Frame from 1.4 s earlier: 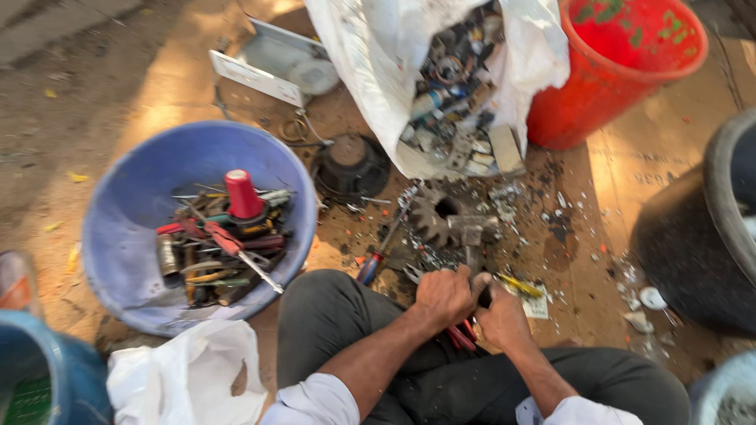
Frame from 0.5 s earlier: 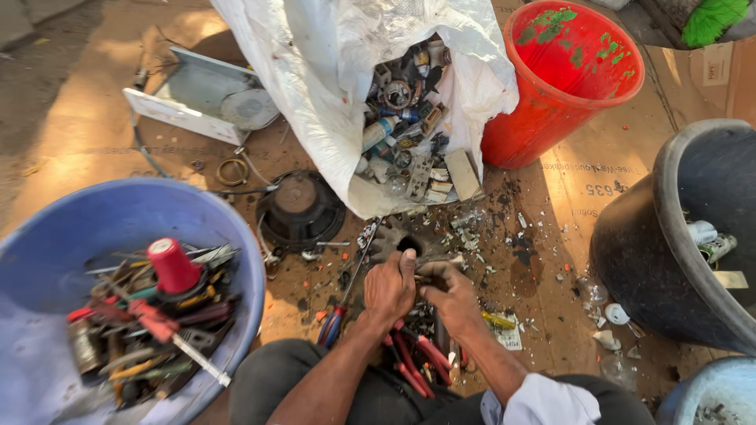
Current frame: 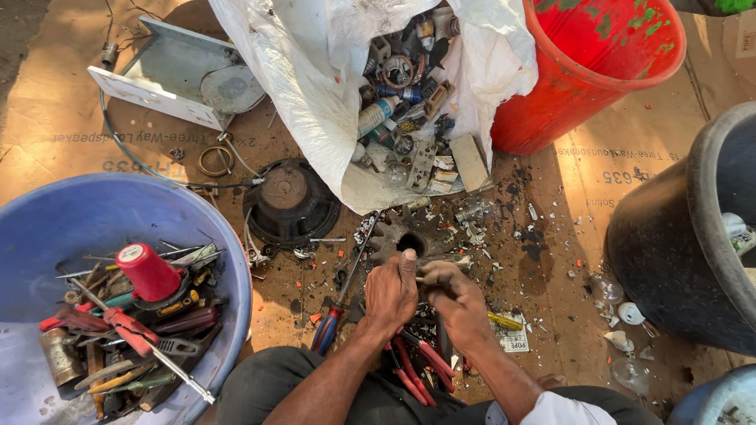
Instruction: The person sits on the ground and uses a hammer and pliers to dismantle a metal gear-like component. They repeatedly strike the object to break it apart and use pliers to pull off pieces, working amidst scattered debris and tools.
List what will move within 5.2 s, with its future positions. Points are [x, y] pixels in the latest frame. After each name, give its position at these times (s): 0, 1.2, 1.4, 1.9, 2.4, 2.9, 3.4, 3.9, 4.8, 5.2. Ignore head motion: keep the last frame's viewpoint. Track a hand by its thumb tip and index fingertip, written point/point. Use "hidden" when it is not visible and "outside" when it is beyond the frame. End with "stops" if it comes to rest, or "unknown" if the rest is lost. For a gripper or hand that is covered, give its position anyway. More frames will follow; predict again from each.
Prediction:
small brass stem fitting: [425, 280] [427, 284] [426, 281] [426, 281] [426, 281] [425, 280] [424, 280] [424, 280] [424, 281] [421, 297]
right hand: [427, 295]/[426, 282] [433, 278]/[428, 282] [433, 283]/[429, 276] [434, 297]/[436, 277] [435, 302]/[434, 274] [434, 293]/[429, 280] [431, 283]/[425, 288] [433, 284]/[429, 279] [429, 277]/[425, 287] [416, 306]/[414, 306]

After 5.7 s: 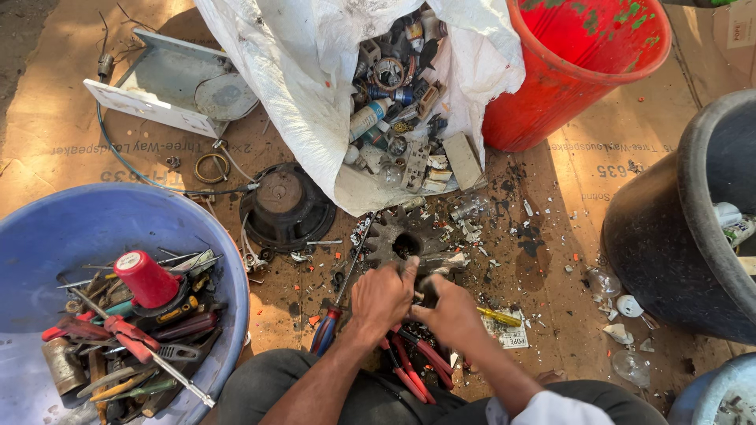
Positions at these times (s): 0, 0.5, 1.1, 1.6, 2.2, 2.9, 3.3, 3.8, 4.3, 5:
small dark round valve part: [415, 293] [405, 283] [404, 284] [402, 286] [406, 305] [414, 281] [411, 274] [425, 279] [425, 274] [421, 283]
small brass stem fitting: [421, 295] [415, 285] [415, 286] [413, 286] [482, 293] hidden hidden hidden hidden hidden
left hand: [416, 257]/[402, 286] [402, 247]/[401, 282] [404, 252]/[404, 292] [402, 253]/[402, 294] [406, 268]/[412, 307] [411, 259]/[417, 267] [425, 267]/[424, 270] [424, 276]/[422, 268] [415, 267]/[421, 265] [412, 270]/[421, 272]
right hand: [414, 311]/[426, 294] [420, 288]/[420, 279] [417, 287]/[424, 286] [422, 295]/[424, 292] [488, 299]/[487, 287] [739, 400]/[752, 388] [449, 328]/[481, 277] [432, 283]/[428, 274] stops

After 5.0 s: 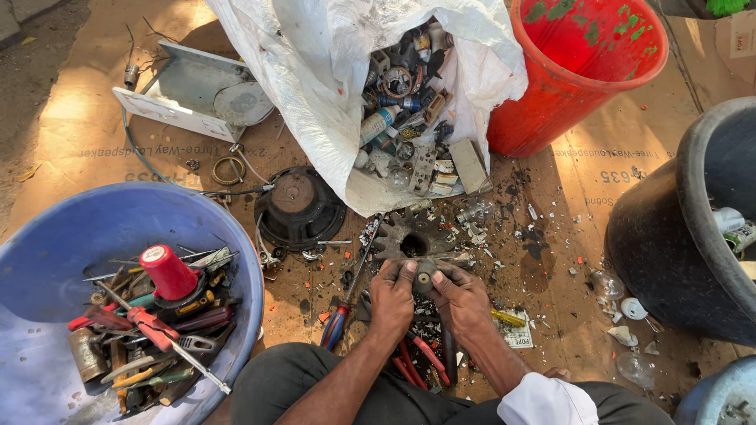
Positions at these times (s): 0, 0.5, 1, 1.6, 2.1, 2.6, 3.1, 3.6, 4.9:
small dark round valve part: [424, 277] [429, 267] [412, 277] [409, 277] [408, 280] [418, 277] [428, 272] [348, 258] hidden
left hand: [415, 264]/[424, 267] [427, 267]/[423, 261] [403, 262]/[415, 262] [394, 263]/[409, 260] [400, 263]/[409, 260] [414, 261]/[411, 261] [422, 271]/[420, 253] [355, 247]/[361, 242] [320, 242]/[360, 240]
right hand: [437, 276]/[430, 265] [438, 263]/[431, 259] [420, 270]/[412, 260] [421, 273]/[410, 266] [418, 272]/[410, 278] [425, 276]/[427, 262] [419, 280]/[425, 266] [513, 253]/[501, 272] [407, 300]/[403, 294]

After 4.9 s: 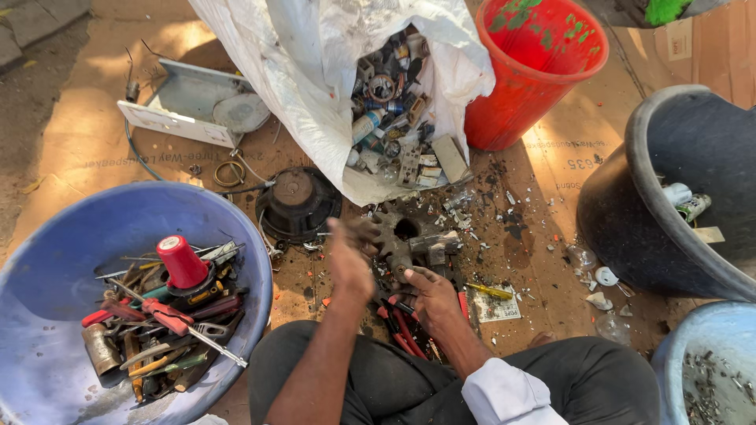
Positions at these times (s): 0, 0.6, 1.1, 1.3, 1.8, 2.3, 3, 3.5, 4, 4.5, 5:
metal hammer: [436, 262] [436, 262] [436, 262] [436, 262] [436, 262] [443, 279] [429, 246] [431, 245] [472, 240] [438, 252] [448, 244]
cream plastic casing: [450, 158] [450, 158] [452, 157] [458, 172] [427, 240] [390, 246] [394, 246] [394, 243] [389, 245] [385, 245] [383, 241]
left hand: [330, 222]/[364, 220] [317, 217]/[327, 217] [363, 214]/[357, 211] [368, 214]/[363, 211] [435, 251]/[425, 237] [381, 272]/[368, 250] [379, 264]/[374, 250] [381, 263]/[375, 248] [376, 263]/[370, 242] stops
right hand: [408, 273]/[404, 270] [402, 247]/[398, 248] [452, 179]/[470, 159] [469, 177]/[474, 182] [437, 268]/[442, 247] [430, 292]/[439, 292] [426, 266]/[440, 254] [429, 264]/[443, 247] [469, 252]/[465, 264] [435, 273]/[444, 264] [440, 267]/[448, 258]

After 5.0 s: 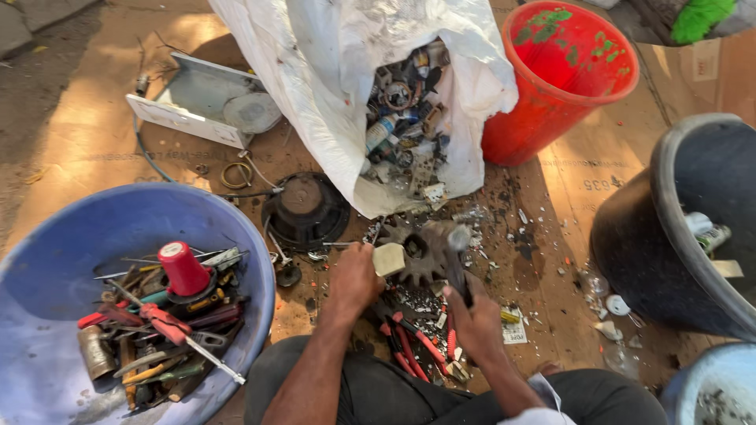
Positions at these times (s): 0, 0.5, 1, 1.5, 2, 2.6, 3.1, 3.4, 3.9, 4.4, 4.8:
metal hammer: [456, 266] [486, 281] [488, 291] [492, 289] [493, 272] [433, 266] [441, 265] [444, 272] [466, 276] [474, 276] [478, 280]
cream plastic casing: [389, 260] [388, 258] [389, 260] [394, 265] [400, 264] [400, 264] [398, 264] [398, 264] [377, 257] [376, 250] [375, 248]
left hand: [375, 279]/[369, 259] [381, 280]/[367, 258] [382, 282]/[368, 258] [376, 276]/[376, 258] [385, 281]/[382, 258] [385, 279]/[382, 259] [386, 283]/[380, 260] [385, 282]/[379, 257] [380, 279]/[362, 256] [383, 270]/[357, 246] [382, 269]/[354, 244]
right hand: [447, 291]/[455, 281] [479, 296]/[496, 280] [474, 311]/[472, 308] [539, 334]/[538, 331] [491, 294]/[501, 290] [433, 281]/[442, 288] [442, 279]/[453, 290] [439, 293]/[446, 293] [458, 276]/[457, 289] [462, 281]/[471, 270] [418, 250]/[420, 254]

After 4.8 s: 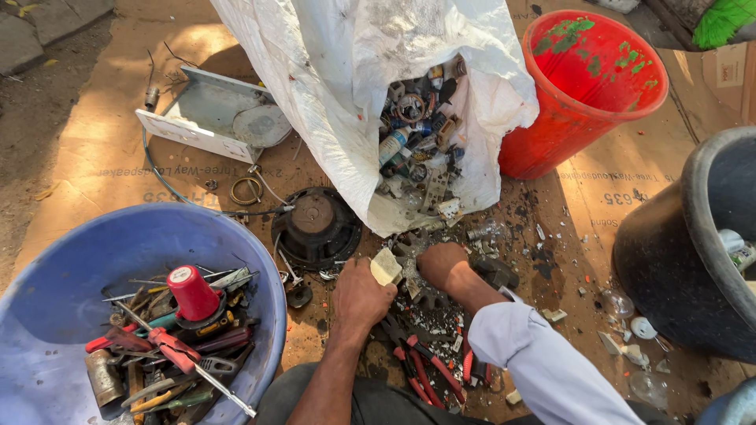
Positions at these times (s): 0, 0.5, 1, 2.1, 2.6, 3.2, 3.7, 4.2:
metal hammer: [496, 283] [496, 283] [496, 283] [491, 299] [481, 285] [465, 295] [454, 297] [449, 295]
cream plastic casing: [385, 267] [390, 259] [439, 304] [413, 273] [415, 270] [414, 271] stops
left hand: [393, 289]/[364, 262] [394, 281]/[373, 255] [435, 329]/[429, 285] [406, 295]/[398, 257] [406, 292]/[400, 259] [407, 296]/[398, 261] [405, 290]/[394, 276] [401, 286]/[396, 265]
right hand: [429, 265]/[431, 269] [462, 331]/[466, 322] [468, 329]/[474, 300] [475, 307]/[484, 304] [480, 314]/[492, 289] [460, 322]/[473, 297] [458, 323]/[470, 300] [455, 325]/[466, 309]

